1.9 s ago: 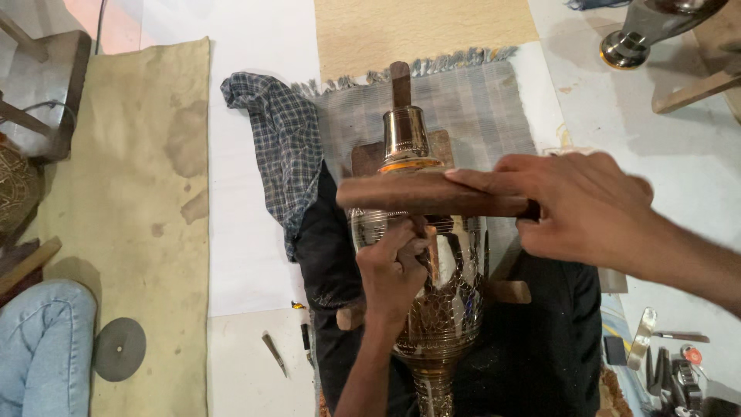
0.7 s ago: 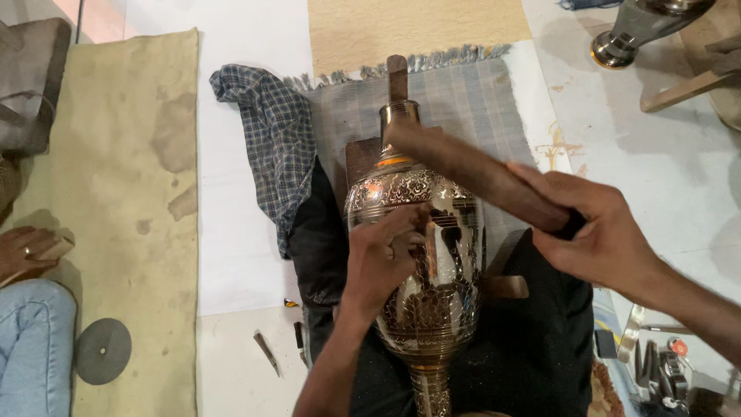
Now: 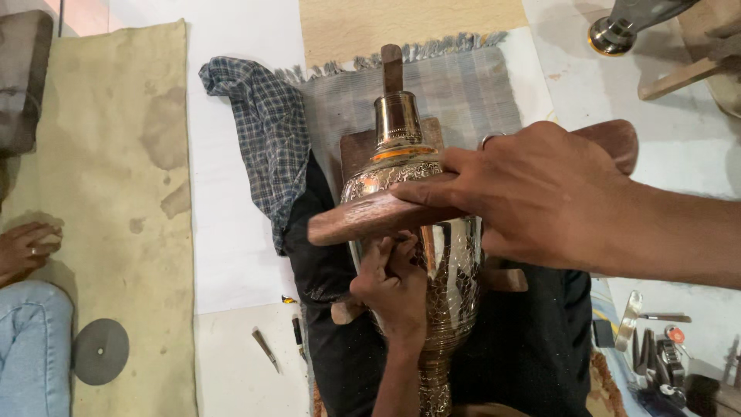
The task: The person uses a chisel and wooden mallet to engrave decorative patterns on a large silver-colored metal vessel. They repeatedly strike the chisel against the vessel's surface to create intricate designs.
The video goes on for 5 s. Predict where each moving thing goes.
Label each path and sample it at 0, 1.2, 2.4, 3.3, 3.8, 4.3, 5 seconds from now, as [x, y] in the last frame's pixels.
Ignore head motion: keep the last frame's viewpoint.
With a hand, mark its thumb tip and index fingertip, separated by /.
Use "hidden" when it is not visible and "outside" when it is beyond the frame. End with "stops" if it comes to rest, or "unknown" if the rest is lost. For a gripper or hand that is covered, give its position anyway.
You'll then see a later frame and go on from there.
wooden mallet stick: [469, 189] [407, 192] [525, 255] [380, 171] [560, 315] [582, 268] [556, 290]
small engraving chisel: [394, 237] [386, 230] [439, 224] [348, 230] [476, 227] [495, 245] [491, 260]
left hand: [395, 241]/[392, 226] [395, 241]/[381, 221] [418, 228]/[447, 222] [366, 234]/[353, 218] [452, 233]/[486, 217] [468, 237]/[506, 237] [471, 254]/[501, 252]
right hand: [514, 218]/[412, 189] [446, 206]/[337, 169] [540, 309]/[555, 245] [469, 218]/[415, 150] [536, 362]/[552, 327] [534, 315]/[576, 284] [543, 317]/[566, 307]

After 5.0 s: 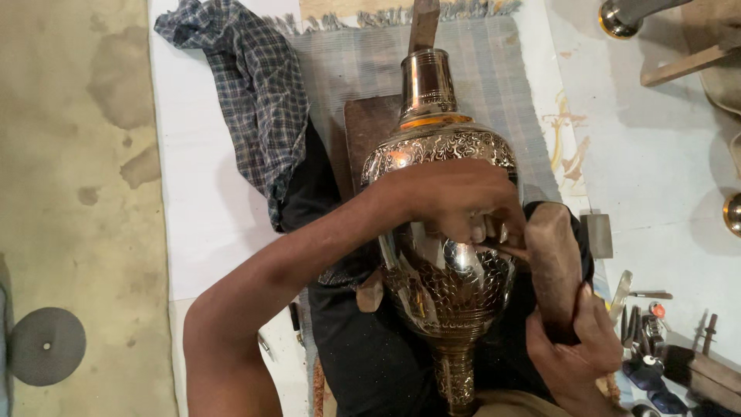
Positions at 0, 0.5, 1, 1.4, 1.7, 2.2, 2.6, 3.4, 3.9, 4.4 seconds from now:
wooden mallet stick: [557, 276] [574, 279] [547, 254] [523, 209] [474, 177] [513, 170] [543, 248] [659, 298] [602, 264] [544, 200]
small engraving chisel: [507, 249] [504, 246] [487, 232] [446, 215] [409, 213] [433, 195] [470, 202] [510, 227] [503, 227] [467, 203]
left hand: [486, 243]/[518, 241] [478, 245]/[512, 239] [438, 231]/[484, 225] [441, 228]/[459, 203] [411, 214]/[417, 200] [438, 203]/[442, 183] [443, 206]/[477, 188] [473, 222]/[516, 224] [466, 219]/[504, 225] [441, 210]/[467, 193]
right hand: [543, 302]/[566, 292] [547, 315]/[579, 295] [545, 312]/[575, 259] [571, 262]/[568, 196] [567, 193]/[490, 137] [519, 251]/[526, 175] [540, 306]/[556, 246] [570, 311]/[597, 282] [592, 320]/[598, 283] [587, 265]/[578, 188]

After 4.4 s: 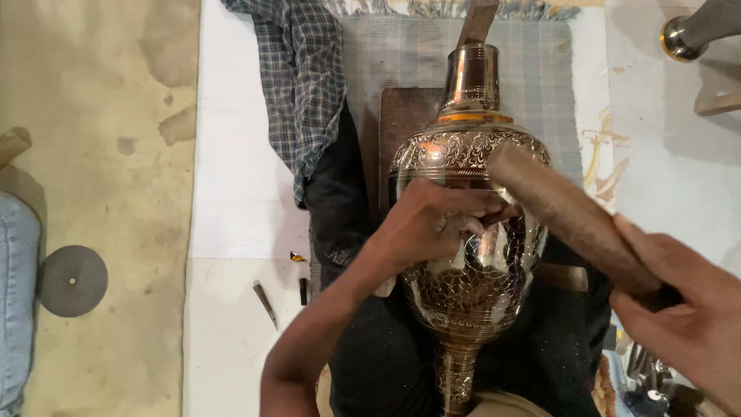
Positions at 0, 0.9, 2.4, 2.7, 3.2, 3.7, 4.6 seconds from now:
wooden mallet stick: [579, 227] [521, 163] [663, 302] [592, 234] [490, 184] [482, 176] [569, 263]
small engraving chisel: [498, 217] [469, 205] [521, 254] [499, 225] [440, 215] [444, 214] [494, 241]
left hand: [469, 220]/[499, 207] [461, 208]/[478, 197] [474, 251]/[534, 243] [460, 224]/[491, 212] [428, 225]/[440, 206] [433, 213]/[451, 210] [463, 241]/[495, 237]
right hand: [613, 301]/[618, 220] [570, 237]/[548, 160] [606, 355]/[640, 309] [610, 301]/[620, 220] [604, 223]/[523, 163] [577, 223]/[524, 155] [594, 328]/[612, 260]

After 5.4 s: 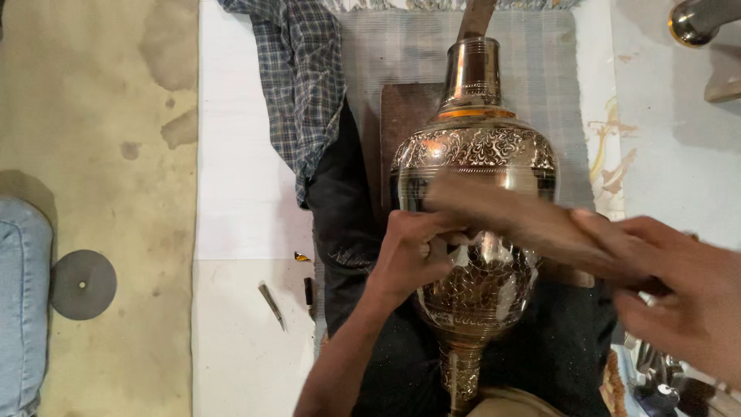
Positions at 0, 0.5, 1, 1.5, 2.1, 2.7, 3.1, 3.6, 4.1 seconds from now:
wooden mallet stick: [544, 232] [466, 169] [510, 159] [577, 218] [589, 283] [493, 188] [471, 175] [477, 178] [497, 238]
small engraving chisel: [461, 235] [434, 218] [457, 220] [489, 225] [503, 256] [449, 231] [446, 228] [443, 234] [440, 251]
left hand: [451, 237]/[476, 216] [425, 229]/[435, 212] [444, 218]/[460, 203] [460, 228]/[490, 217] [455, 251]/[510, 242] [434, 230]/[449, 217] [441, 228]/[450, 224] [436, 234]/[452, 225] [441, 255]/[456, 238]
right hand: [618, 292]/[597, 215] [569, 221]/[504, 153] [586, 237]/[554, 151] [602, 284]/[611, 207] [594, 336]/[631, 283] [587, 246]/[518, 162] [543, 237]/[498, 152] [552, 238]/[513, 147] [570, 294]/[543, 212]

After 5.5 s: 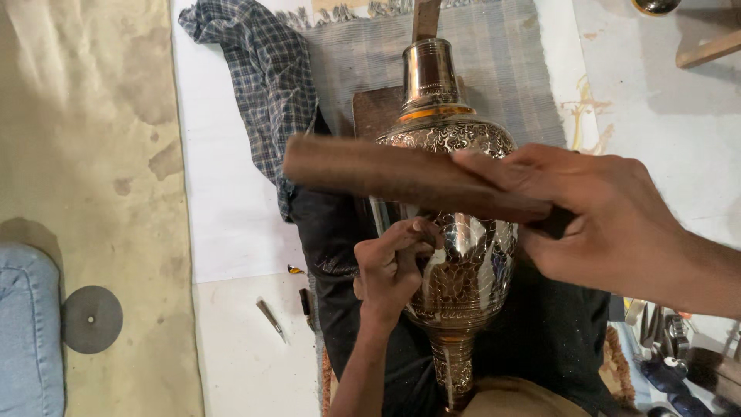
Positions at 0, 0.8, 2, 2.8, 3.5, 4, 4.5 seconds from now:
wooden mallet stick: [428, 183] [579, 268] [534, 184] [548, 183] [521, 196] [519, 246] [538, 261]
small engraving chisel: [425, 232] hidden [425, 236] [420, 249] [449, 223] [459, 209] [472, 193]
left hand: [415, 236]/[428, 225] [498, 368]/[542, 346] [430, 222]/[435, 197] [431, 221]/[420, 214] [438, 229]/[460, 202] [450, 219]/[493, 217] [472, 200]/[482, 180]
right hand: [511, 222]/[443, 137] [522, 328]/[526, 308] [590, 213]/[505, 153] [573, 215]/[509, 158] [569, 241]/[542, 164] [549, 300]/[579, 247] [527, 312]/[558, 269]

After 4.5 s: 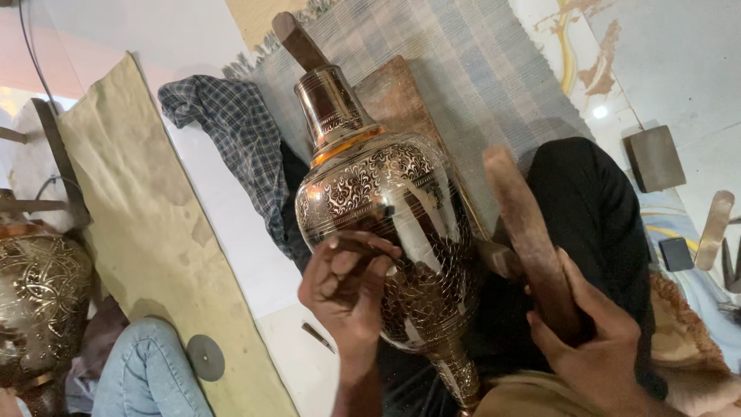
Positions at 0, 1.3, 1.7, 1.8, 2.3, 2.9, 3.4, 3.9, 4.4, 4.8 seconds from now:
wooden mallet stick: [535, 249] [467, 214] [474, 234] [506, 221] [508, 258] [446, 250] [464, 260] [434, 259] [428, 251] [418, 198]
small engraving chisel: [368, 249] [414, 233] [412, 244] [422, 241] [430, 228] [374, 266] [378, 306] [385, 301] [388, 294] [349, 275]
left hand: [379, 250]/[369, 237] [384, 260]/[413, 223] [394, 263]/[428, 222] [395, 263]/[427, 229] [391, 227]/[424, 227] [373, 267]/[362, 255] [390, 257]/[367, 254] [388, 262]/[364, 248] [393, 257]/[375, 245] [363, 270]/[345, 268]
right hand: [532, 314]/[562, 254] [538, 269]/[529, 189] [541, 285]/[530, 216] [545, 290]/[551, 220] [541, 324]/[548, 262] [518, 299]/[494, 238] [488, 277]/[385, 260] [462, 265]/[364, 257] [498, 270]/[383, 252] [510, 240]/[479, 173]

